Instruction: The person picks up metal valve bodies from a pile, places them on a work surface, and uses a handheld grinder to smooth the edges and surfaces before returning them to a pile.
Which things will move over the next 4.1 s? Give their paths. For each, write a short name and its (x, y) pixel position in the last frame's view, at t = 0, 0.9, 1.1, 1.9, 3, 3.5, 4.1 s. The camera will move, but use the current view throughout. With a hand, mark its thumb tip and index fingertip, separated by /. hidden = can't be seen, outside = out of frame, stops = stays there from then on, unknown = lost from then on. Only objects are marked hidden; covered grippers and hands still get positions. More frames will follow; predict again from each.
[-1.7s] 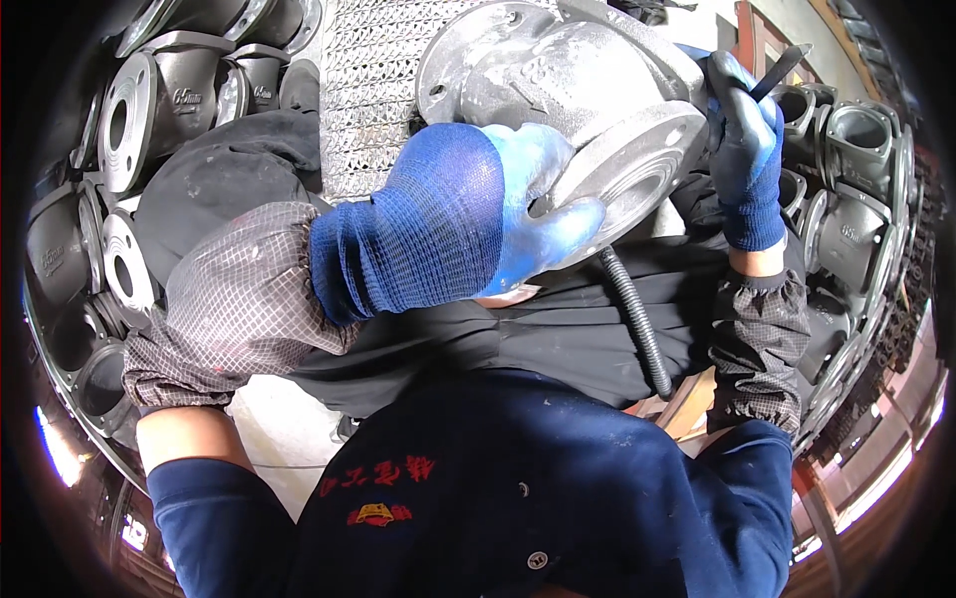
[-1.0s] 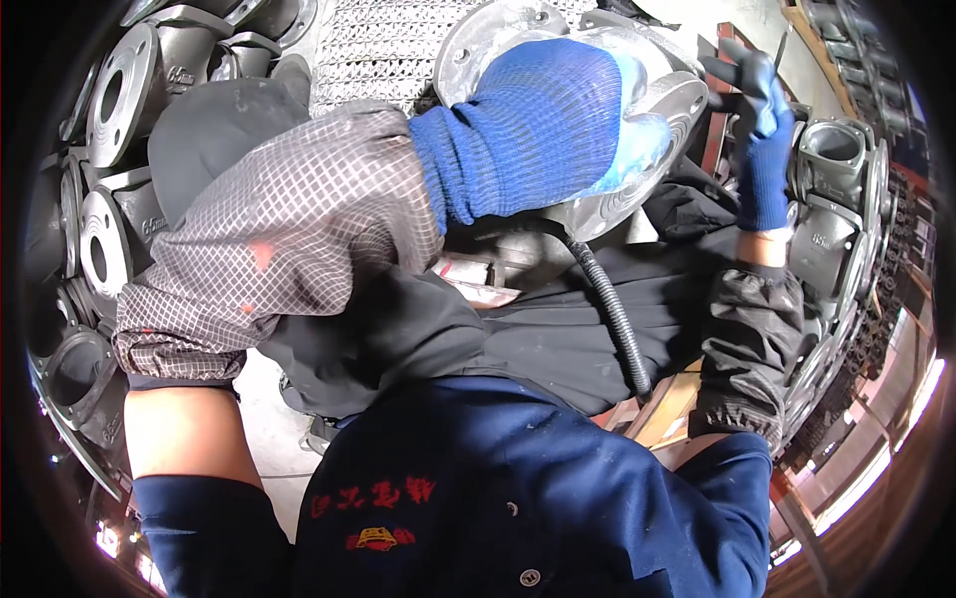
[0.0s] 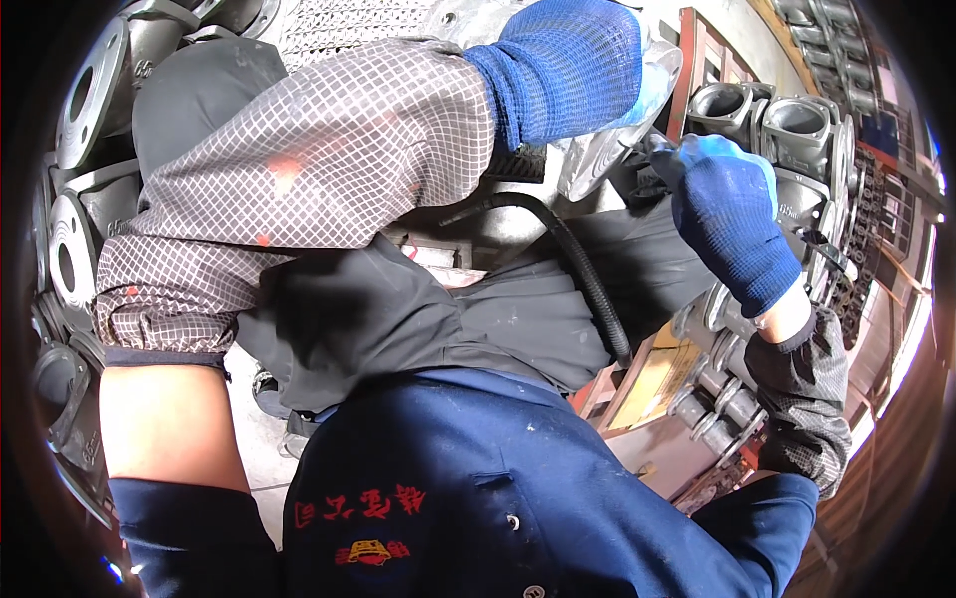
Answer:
grey cast metal valve body: (597, 127) (592, 130) (614, 143) (480, 75) (424, 56) (449, 28) (314, 28)
flat metal scraper file: (747, 202) (768, 228) (775, 237) (568, 40) (559, 95) (614, 46) (498, 67)
left hand: (647, 70)/(646, 55) (646, 68)/(642, 63) (669, 87)/(664, 79) (431, 18)/outside (462, 173)/(487, 41) (465, 113)/outside (371, 89)/outside
right hand: (691, 173)/(678, 165) (672, 181)/(670, 170) (702, 196)/(685, 180) (566, 24)/outside (540, 81)/(511, 84) (605, 4)/(553, 3) (473, 47)/(438, 54)

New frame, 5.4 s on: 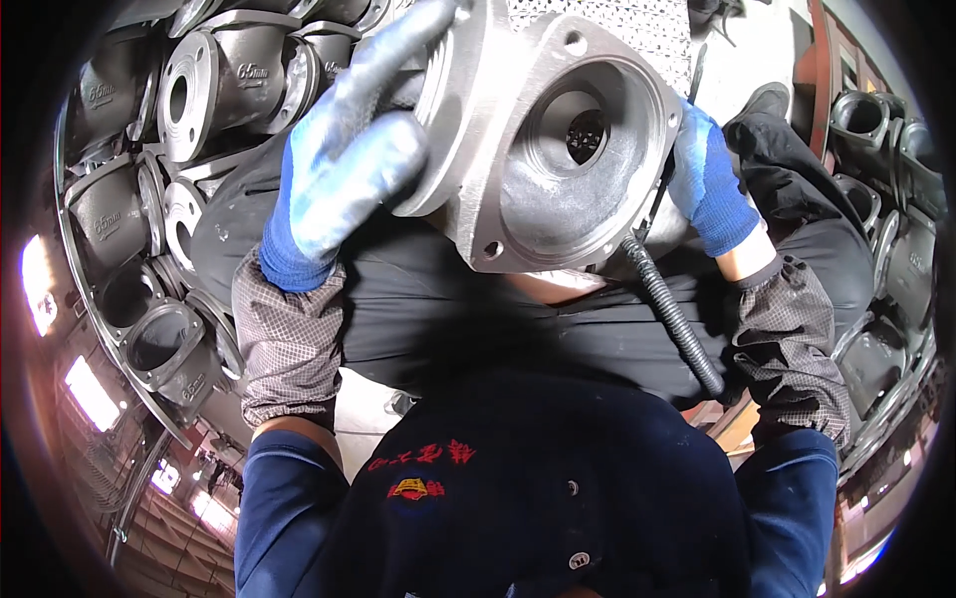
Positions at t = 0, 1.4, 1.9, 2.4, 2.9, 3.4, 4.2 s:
grey cast metal valve body: (538, 138) (458, 60) (466, 53) (478, 45) (469, 2) (473, 3) (496, 19)
flat metal scraper file: (669, 164) (618, 82) (621, 56) (634, 4) outside outside hidden
left hand: (423, 134)/(426, 23) (330, 34)/(346, 8) (338, 24)/(349, 5) outside outside outside (362, 15)/outside
right hand: (666, 117)/(648, 94) (596, 27)/(588, 21) (595, 46)/(586, 37) outside/(579, 3) outside outside outside

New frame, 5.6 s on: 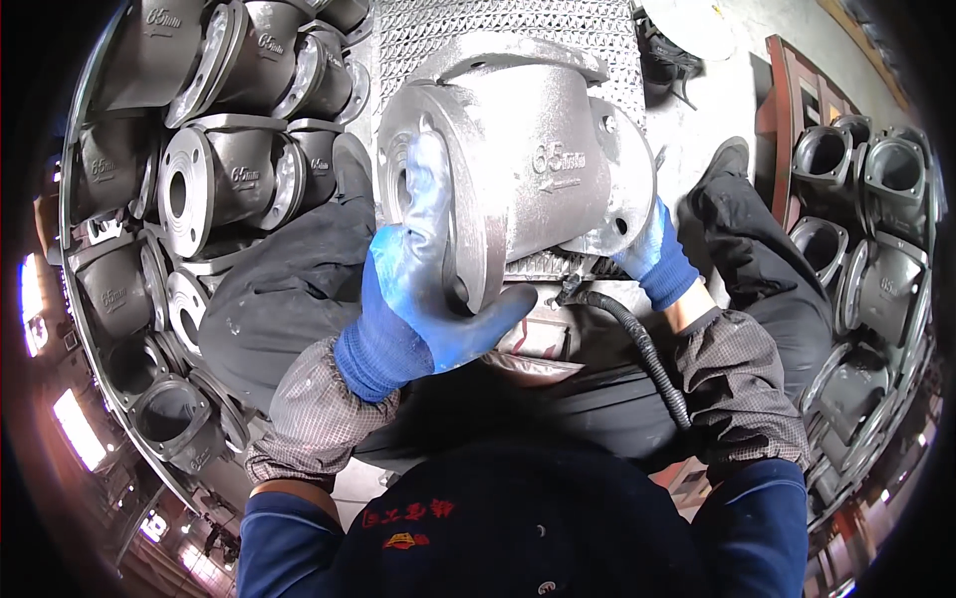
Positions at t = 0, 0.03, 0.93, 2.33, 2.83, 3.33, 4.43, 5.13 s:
grey cast metal valve body: (515, 164) (516, 164) (517, 155) (511, 160) (524, 162) (517, 166) (532, 177) (538, 174)
flat metal scraper file: hidden hidden (801, 227) (781, 215) (783, 239) (777, 225) (789, 232) (777, 252)
left hand: (501, 288)/(435, 143) (501, 288)/(435, 141) (506, 266)/(435, 119) (512, 276)/(454, 134) (532, 273)/(460, 122) (517, 284)/(462, 140) (525, 293)/(493, 157) (523, 296)/(483, 154)
right hand: (636, 171)/(598, 163) (636, 172)/(599, 164) (702, 149)/(698, 117) (655, 173)/(659, 159) (661, 185)/(672, 182) (669, 181)/(646, 155) (690, 200)/(669, 169) (656, 202)/(660, 193)

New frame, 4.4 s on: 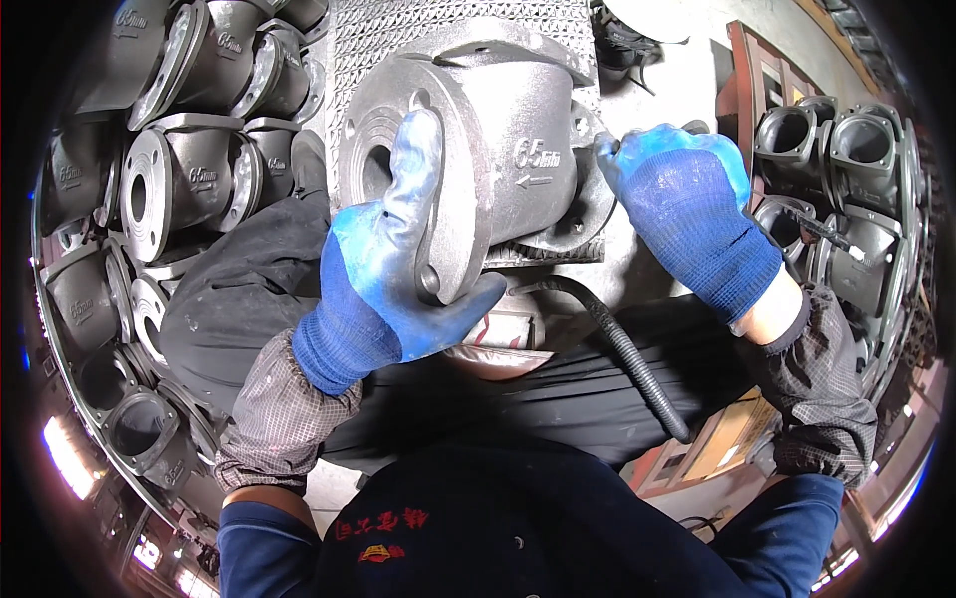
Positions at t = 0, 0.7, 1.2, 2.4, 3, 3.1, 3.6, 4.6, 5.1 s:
grey cast metal valve body: (478, 152) (484, 150) (487, 148) (496, 145) (498, 159) (492, 158) (457, 128) stops
flat metal scraper file: (754, 202) (742, 223) (738, 224) (655, 146) (648, 173) (659, 198) (618, 164) (604, 127) (701, 272)
left hand: (478, 274)/(436, 133) (477, 278)/(426, 131) (475, 278)/(426, 128) (470, 261)/(414, 104) (452, 260)/(428, 113) (444, 255)/(420, 108) (397, 195)/(346, 82) (357, 114)/(356, 66) (365, 78)/(374, 35)
right hand: (648, 175)/(625, 146) (613, 179)/(617, 170) (617, 178)/(619, 175) (618, 139)/(586, 128) (629, 165)/(591, 154) (640, 200)/(605, 202) (602, 135)/(573, 152) (590, 74)/(558, 86) (598, 255)/(634, 262)

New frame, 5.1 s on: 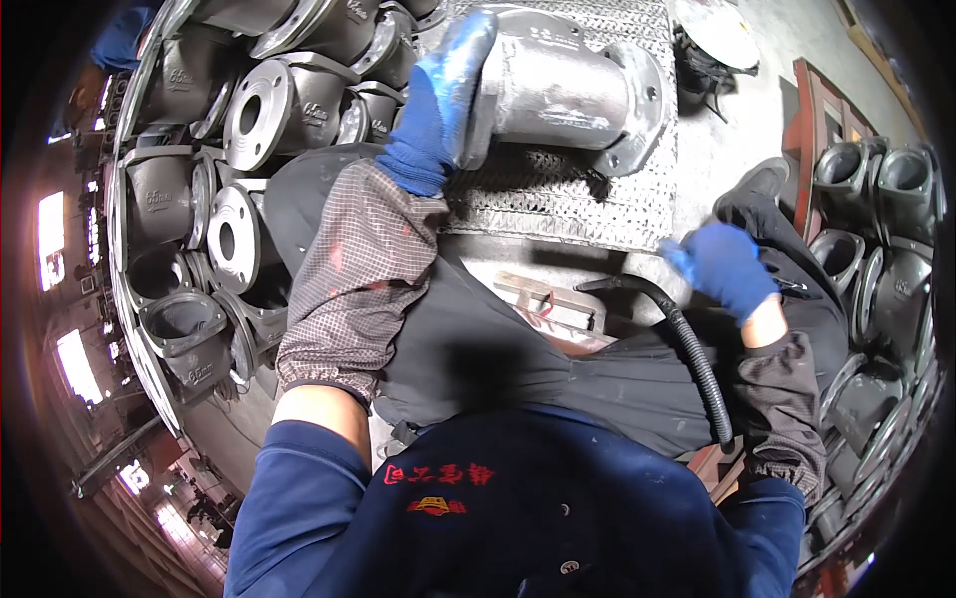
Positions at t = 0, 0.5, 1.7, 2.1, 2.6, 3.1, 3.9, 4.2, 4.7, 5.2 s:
grey cast metal valve body: (559, 96) (568, 91) (559, 78) (551, 80) (572, 90) (569, 88) (575, 86) (571, 85) (563, 89) (584, 79)
flat metal scraper file: (754, 275) (649, 291) (528, 140) (543, 170) (561, 208) (553, 191) (579, 172) (544, 189) (542, 190) (743, 109)
pencil grinder with black hose: (618, 281) (597, 292) (528, 173) (587, 141) (527, 210) (515, 185) (551, 163) (516, 148) (511, 145) (727, 112)
left hand: (492, 47)/(500, 20) (491, 33)/(501, 2) (487, 61)/(494, 11) (483, 72)/(485, 21) (497, 59)/(509, 21) (498, 56)/(496, 14) (500, 42)/(518, 25) (495, 48)/(505, 10) (491, 79)/(488, 41) (514, 53)/(530, 6)
right hand: (664, 246)/(695, 261) (593, 306)/(595, 297) (472, 135)/(506, 148) (589, 124)/(535, 122) (518, 202)/(507, 218) (512, 178)/(490, 187) (538, 160)/(522, 158) (514, 136)/(482, 163) (509, 137)/(478, 154) (723, 79)/(710, 79)

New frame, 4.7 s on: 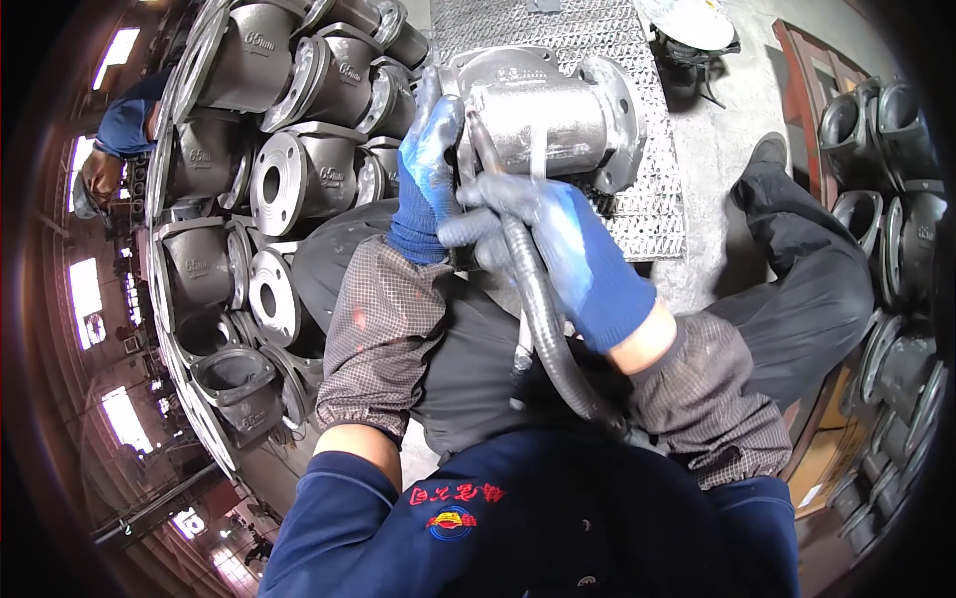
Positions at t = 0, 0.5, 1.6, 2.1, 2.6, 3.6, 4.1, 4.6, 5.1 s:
grey cast metal valve body: (541, 120) (557, 106) (510, 110) (514, 114) (516, 110) (550, 106) (550, 104) (557, 110) (558, 111)
flat metal scraper file: (533, 224) (723, 93) (542, 169) (508, 201) (514, 188) (599, 153) (590, 158) (569, 170) (589, 163)
pencil grinder with black hose: (499, 187) (705, 101) (520, 186) (484, 208) (489, 200) (567, 171) (561, 180) (528, 181) (553, 179)
left hand: (472, 125)/(461, 89) (487, 96)/(487, 48) (398, 67)/(434, 57) (395, 68)/(420, 59) (406, 62)/(431, 54) (451, 46)/(484, 35) (456, 52)/(475, 54) (456, 62)/(470, 47) (455, 52)/(490, 51)
right hand: (492, 182)/(469, 201) (694, 68)/(685, 70) (504, 175)/(493, 146) (477, 207)/(463, 190) (481, 193)/(466, 183) (554, 169)/(550, 153) (553, 193)/(548, 187) (525, 180)/(514, 181) (547, 177)/(543, 161)

